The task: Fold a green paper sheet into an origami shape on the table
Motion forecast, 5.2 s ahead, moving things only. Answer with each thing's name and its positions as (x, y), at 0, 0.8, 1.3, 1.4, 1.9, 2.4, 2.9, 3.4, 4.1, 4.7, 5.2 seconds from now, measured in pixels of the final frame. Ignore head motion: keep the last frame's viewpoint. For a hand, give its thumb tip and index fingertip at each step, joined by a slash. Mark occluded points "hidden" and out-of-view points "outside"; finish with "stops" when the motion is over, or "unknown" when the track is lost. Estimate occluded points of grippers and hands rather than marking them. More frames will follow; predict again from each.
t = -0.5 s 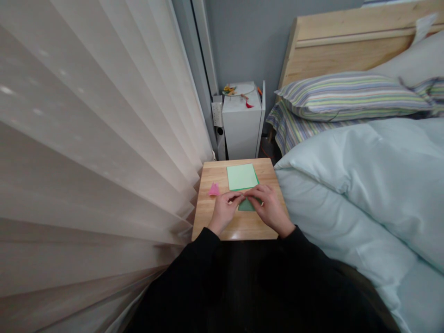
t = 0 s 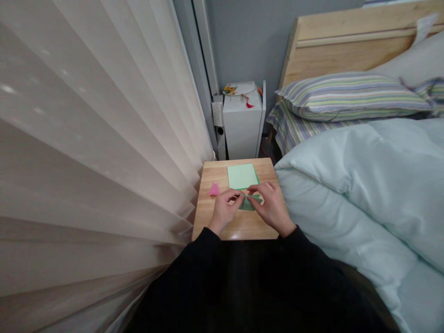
left hand: (244, 196)/(245, 198) (245, 196)/(243, 195) (245, 194)/(241, 195) (246, 194)/(241, 194) (246, 195)/(241, 196) (246, 196)/(242, 195) (246, 195)/(244, 196) (246, 195)/(245, 195) (247, 195)/(245, 196) (247, 194)/(245, 192) (251, 190)/(248, 191)

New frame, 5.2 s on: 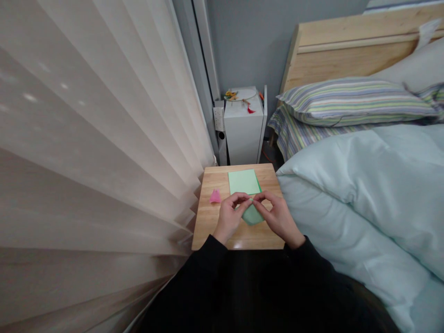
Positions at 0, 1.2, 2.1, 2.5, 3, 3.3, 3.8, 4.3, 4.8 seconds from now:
left hand: (253, 200)/(250, 200) (254, 203)/(254, 206) (245, 195)/(248, 199) (248, 198)/(248, 198) stops

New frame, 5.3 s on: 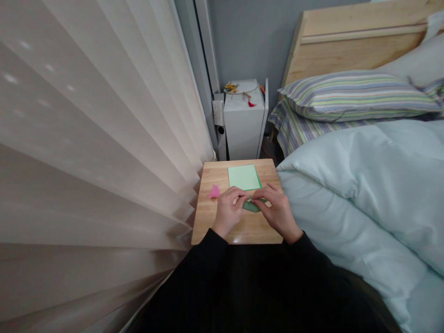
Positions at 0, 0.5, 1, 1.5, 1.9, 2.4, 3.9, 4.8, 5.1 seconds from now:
left hand: (248, 195)/(251, 200) (248, 194)/(250, 196) (248, 195)/(250, 199) (247, 196)/(250, 199) (247, 196)/(251, 199) (245, 195)/(249, 195) (252, 204)/(252, 206) (251, 199)/(249, 200) (251, 200)/(250, 201)

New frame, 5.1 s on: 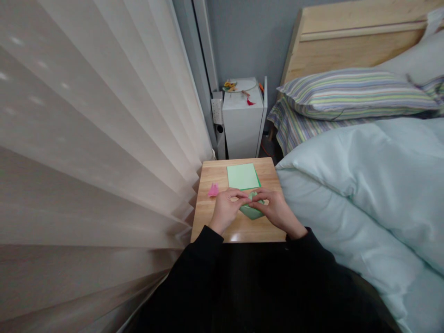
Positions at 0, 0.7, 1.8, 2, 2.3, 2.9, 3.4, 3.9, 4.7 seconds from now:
right hand: (248, 203)/(247, 204) (249, 204)/(255, 209) (253, 198)/(253, 201) (253, 199)/(254, 202) (250, 203)/(249, 199) (254, 195)/(258, 197) (256, 193)/(257, 191) (253, 195)/(256, 195) (256, 192)/(257, 195)

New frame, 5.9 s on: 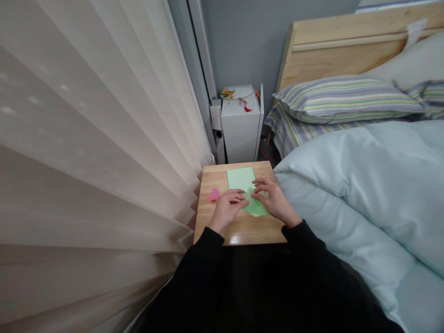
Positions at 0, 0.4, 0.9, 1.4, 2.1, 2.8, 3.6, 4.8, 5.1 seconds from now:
creased light green origami paper: (255, 203) (253, 206) (251, 207) (252, 208) (252, 205) (254, 208) (253, 213) stops
left hand: (248, 201)/(246, 202) (251, 197)/(251, 199) (250, 196)/(251, 199) (252, 198)/(252, 199) (245, 195)/(242, 196) (256, 201)/(254, 197) (258, 201)/(255, 204) (254, 198)/(251, 201) (254, 199)/(254, 202)
right hand: (252, 193)/(253, 197) (250, 199)/(249, 202) (248, 204)/(250, 207) (254, 206)/(253, 210) (260, 203)/(259, 198) (257, 197)/(255, 195) (254, 200)/(252, 197) (253, 201)/(254, 206) (251, 203)/(254, 208)

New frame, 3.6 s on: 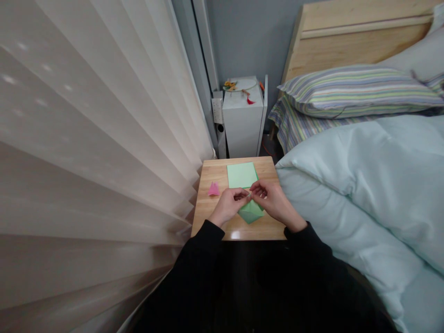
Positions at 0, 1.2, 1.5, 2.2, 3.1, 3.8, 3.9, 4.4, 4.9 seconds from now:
creased light green origami paper: (251, 209) (251, 208) (252, 210) (251, 213) (249, 212) (241, 203) (243, 202) (249, 201) (252, 200)
left hand: (256, 198)/(254, 201) (252, 194)/(249, 197) (252, 195)/(252, 198) (256, 201)/(255, 204) (255, 203)/(255, 206) (241, 188)/(238, 194) (243, 187)/(239, 193) (245, 189)/(246, 185) (247, 190)/(246, 188)
right hand: (252, 196)/(250, 193) (251, 196)/(252, 202) (250, 199)/(252, 204) (254, 212)/(254, 214) (248, 215)/(251, 216) (245, 208)/(247, 199) (246, 201)/(249, 201) (251, 194)/(252, 195) (251, 192)/(252, 193)

